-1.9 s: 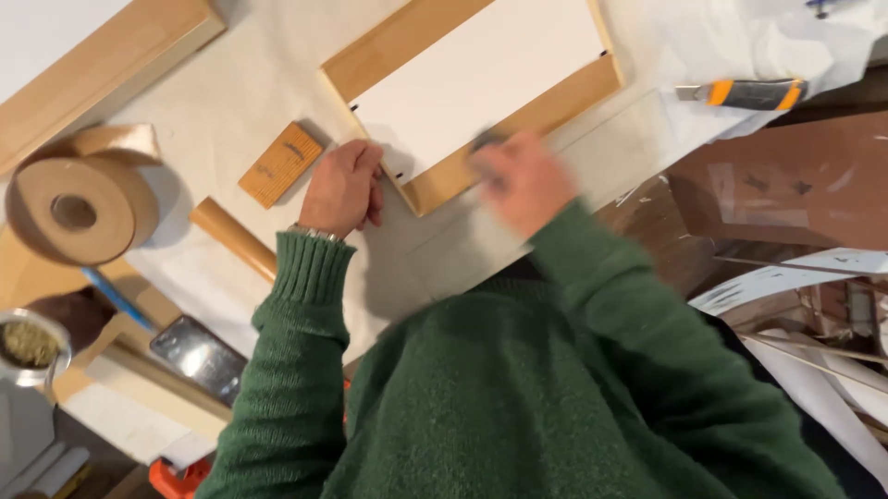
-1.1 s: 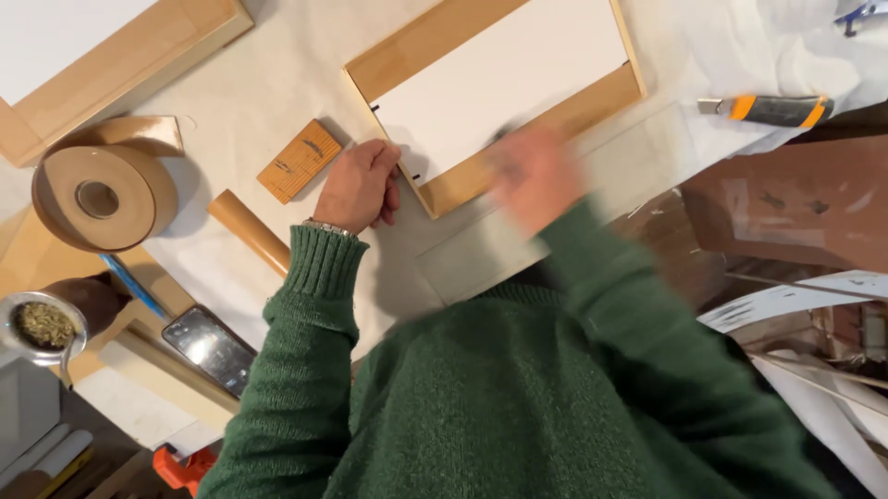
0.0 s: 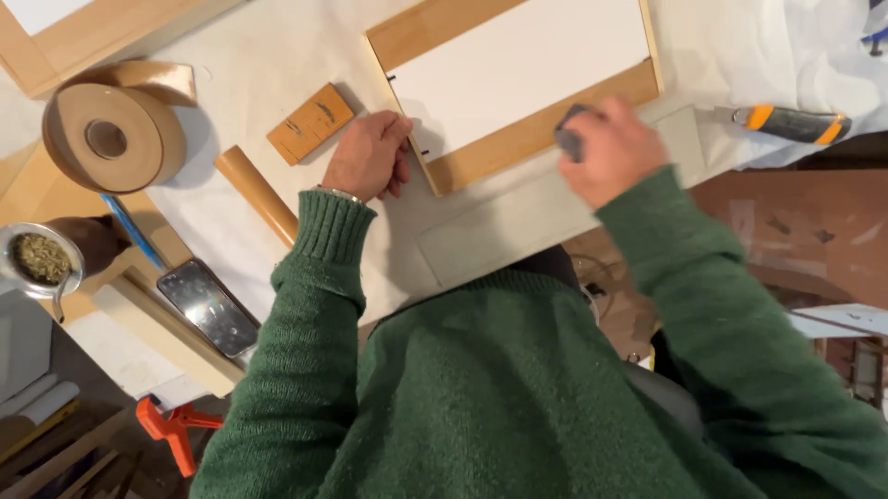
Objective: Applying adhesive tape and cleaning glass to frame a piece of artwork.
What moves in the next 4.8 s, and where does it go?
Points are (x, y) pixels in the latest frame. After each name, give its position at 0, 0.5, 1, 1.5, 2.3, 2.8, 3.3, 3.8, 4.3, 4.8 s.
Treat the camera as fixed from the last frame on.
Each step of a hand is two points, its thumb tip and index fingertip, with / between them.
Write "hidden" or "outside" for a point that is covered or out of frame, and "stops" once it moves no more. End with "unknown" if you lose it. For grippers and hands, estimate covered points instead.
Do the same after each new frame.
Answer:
narrow wooden picture frame with white backing: (516, 72) (515, 66) (529, 79) (511, 63) (493, 44) (492, 27) stops
grey cloth: (572, 132) (789, 56) (789, 72) stops
strip of brown paper tape: (258, 194) (258, 194) (258, 194) (258, 194) (258, 194) (258, 194) (201, 210) (369, 252) (526, 244) (548, 215)
left hand: (403, 126)/(402, 157) (409, 126)/(411, 157) (472, 16)/(444, 54) (494, 3)/(436, 59) (465, 115)/(467, 163) (364, 234)/(350, 215) (194, 289)/(190, 280) (293, 298)/(286, 298) (451, 280)/(442, 274) (478, 240)/(465, 231)
right hand: (550, 163)/(547, 144) (761, 84)/(796, 39) (676, 139)/(663, 172) (581, 123)/(558, 168) (571, 40)/(577, 89) (487, 145)/(485, 146) (416, 248)/(418, 244) (428, 225)/(417, 167) (600, 227)/(597, 203) (607, 191)/(629, 159)

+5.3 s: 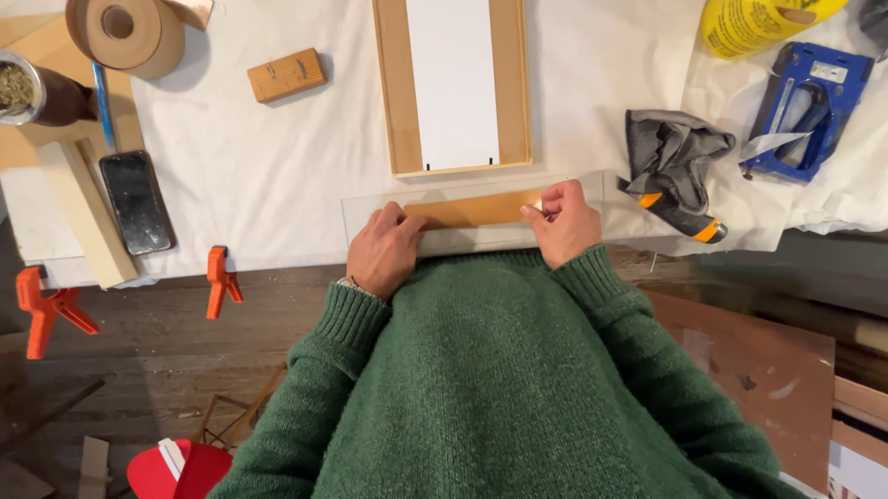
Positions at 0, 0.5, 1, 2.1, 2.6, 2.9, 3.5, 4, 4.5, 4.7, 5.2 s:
strip of brown paper tape: (472, 211) (476, 208) (478, 205) (481, 205) (473, 205) (467, 204) (476, 199) (478, 192) (507, 188) stops
wooden block with grey felt pad: (286, 75) (286, 75) (286, 75) (286, 75) (286, 75) (286, 75) (286, 75) (286, 75) (309, 64) (352, 78) (581, 186)
foam brush with wooden handle: (795, 15) (795, 15) (813, 14) (460, 215) (530, 207) (551, 196) (561, 191) (602, 208) (571, 230) (580, 223) (575, 228)
left hand: (419, 232)/(420, 222) (422, 230)/(428, 224) (428, 229)/(426, 221) (413, 243)/(417, 225) (410, 246)/(413, 226) (407, 245)/(414, 226) (407, 243)/(413, 221) (413, 238)/(413, 221) (297, 83)/(299, 39) (353, 100)/(360, 52) (579, 184)/(577, 171)
right hand: (526, 208)/(551, 198) (688, 120)/(707, 125) (789, 39)/(800, 18) (477, 215)/(481, 212) (551, 203)/(563, 211) (560, 193)/(568, 204) (569, 191)/(576, 205) (612, 227)/(620, 233) (557, 249)/(566, 246) (562, 242)/(572, 238) (549, 253)/(559, 241)

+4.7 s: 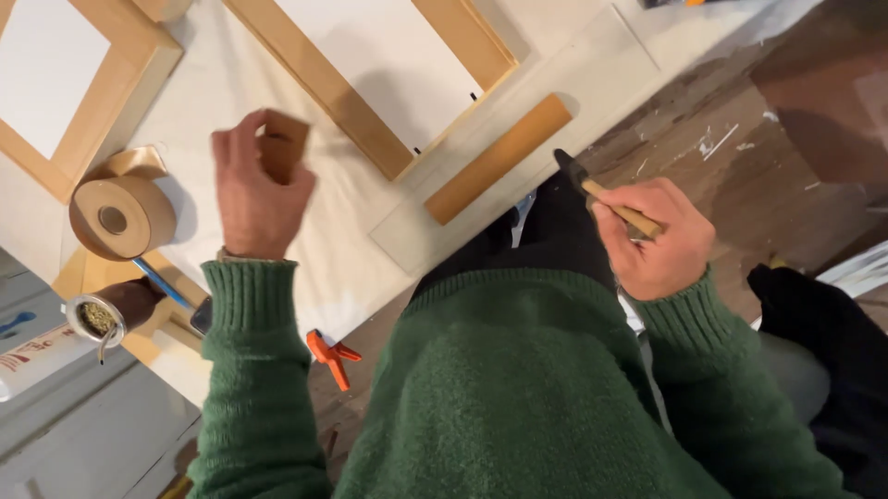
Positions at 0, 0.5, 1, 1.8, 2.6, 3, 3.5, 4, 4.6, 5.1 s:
wooden block with grey felt pad: (283, 146) (594, 115) (594, 102) (585, 105) (585, 121) (587, 122) (311, 200) (352, 261) (335, 251) (335, 251)
foam brush with wooden handle: (602, 194) (587, 203) (558, 172) (500, 216) (482, 233) (450, 286) (565, 169) outside outside outside
left hand: (299, 167)/(269, 118) (591, 114)/(578, 100) (585, 91)/(585, 76) (585, 101)/(584, 81) (586, 111)/(583, 90) (587, 108)/(581, 91) (323, 215)/(297, 176) (340, 288)/(318, 284) (383, 287)/(401, 297) (397, 279)/(410, 292)
right hand: (601, 200)/(611, 193) (590, 221)/(594, 207) (558, 207)/(552, 188) (496, 224)/(498, 209) (473, 242)/(475, 234) (464, 277)/(464, 271) (575, 172)/(581, 164) outside outside (676, 62)/(665, 70)

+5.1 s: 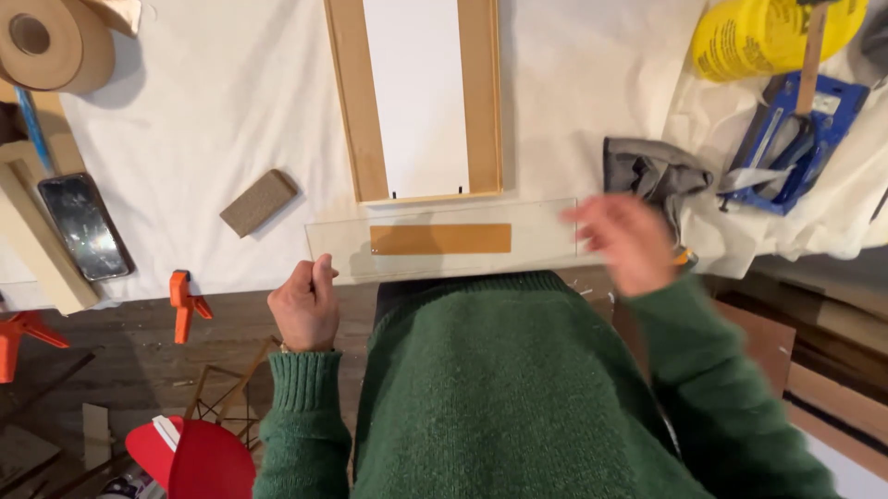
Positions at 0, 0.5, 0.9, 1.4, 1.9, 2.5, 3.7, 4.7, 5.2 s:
strip of brown paper tape: (440, 240) (445, 230) (444, 238) (360, 252) (418, 174) (408, 198) (400, 200) stops
left hand: (323, 258)/(327, 276) (309, 264)/(308, 278) (300, 265)/(293, 284) (334, 259)/(329, 247) (313, 201)/(311, 194) (353, 205)/(348, 189) (361, 206)/(356, 189) (362, 200)/(359, 182) (365, 199)/(362, 180)
right hand: (606, 203)/(596, 205) (543, 238)/(534, 236) (527, 250)/(529, 234) (468, 209)/(468, 201) (521, 165)/(525, 163) (520, 172)/(526, 166) (509, 181)/(521, 166) stops

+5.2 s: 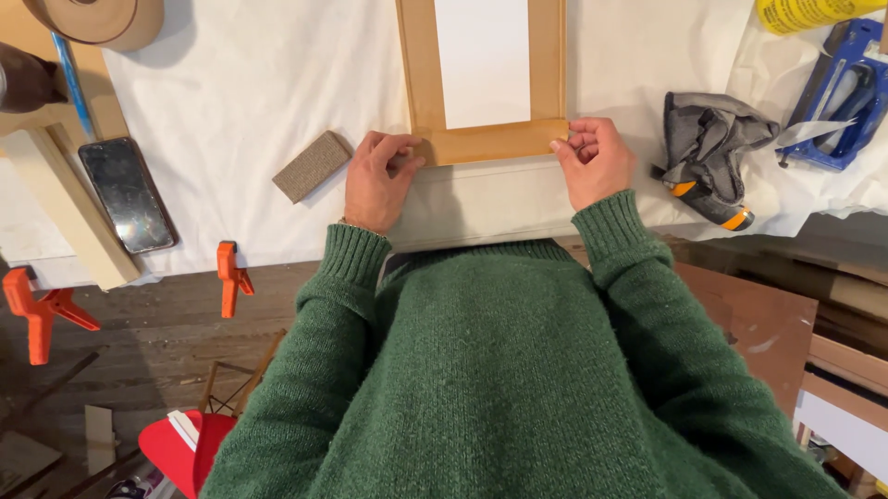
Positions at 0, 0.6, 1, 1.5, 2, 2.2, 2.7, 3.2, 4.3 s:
narrow wooden picture frame with white backing: (484, 67) (484, 67) (484, 67) (484, 67) (484, 67) (484, 67) (484, 67) (484, 67) (471, 26)
grey cloth: (712, 146) (712, 146) (712, 146) (712, 146) (750, 117) (734, 191) (716, 197) (534, 316) (449, 168)
left hand: (419, 163)/(416, 143) (408, 160)/(409, 137) (373, 145)/(364, 127) (456, 123)/(451, 103) (850, 48)/outside (869, 116)/(878, 32) (840, 217)/(854, 171) (512, 230)/(501, 221) (412, 63)/(403, 93)
right hand: (557, 145)/(575, 130) (515, 169)/(531, 132) (508, 200)/(546, 131) (752, 145)/(800, 94) outside outside (782, 227)/(812, 164) (583, 311)/(566, 273) (470, 145)/(475, 147)

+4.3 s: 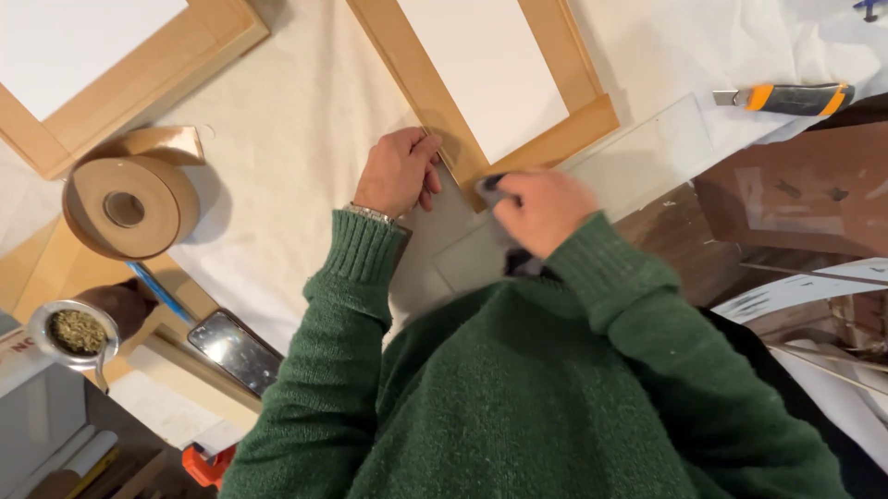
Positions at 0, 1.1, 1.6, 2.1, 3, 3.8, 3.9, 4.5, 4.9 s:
narrow wooden picture frame with white backing: (479, 69) (496, 108) (497, 112) (487, 105) (472, 87) (504, 88) (509, 84) (509, 100) (513, 105)
grey cloth: (499, 201) (475, 235) (494, 251) (555, 185) (489, 199) (611, 166) (623, 176) (634, 161) (636, 150)
left hand: (436, 139)/(437, 166) (432, 148)/(434, 175) (430, 148)/(431, 174) (433, 152)/(434, 179) (439, 151)/(443, 177) (450, 146)/(457, 164) stops
right hand: (517, 192)/(521, 187) (488, 211)/(507, 228) (495, 221)/(508, 229) (544, 197)/(548, 182) (521, 210)/(521, 198) (636, 144)/(638, 143) (644, 150)/(648, 148) (647, 154)/(644, 139) (646, 142)/(647, 132)

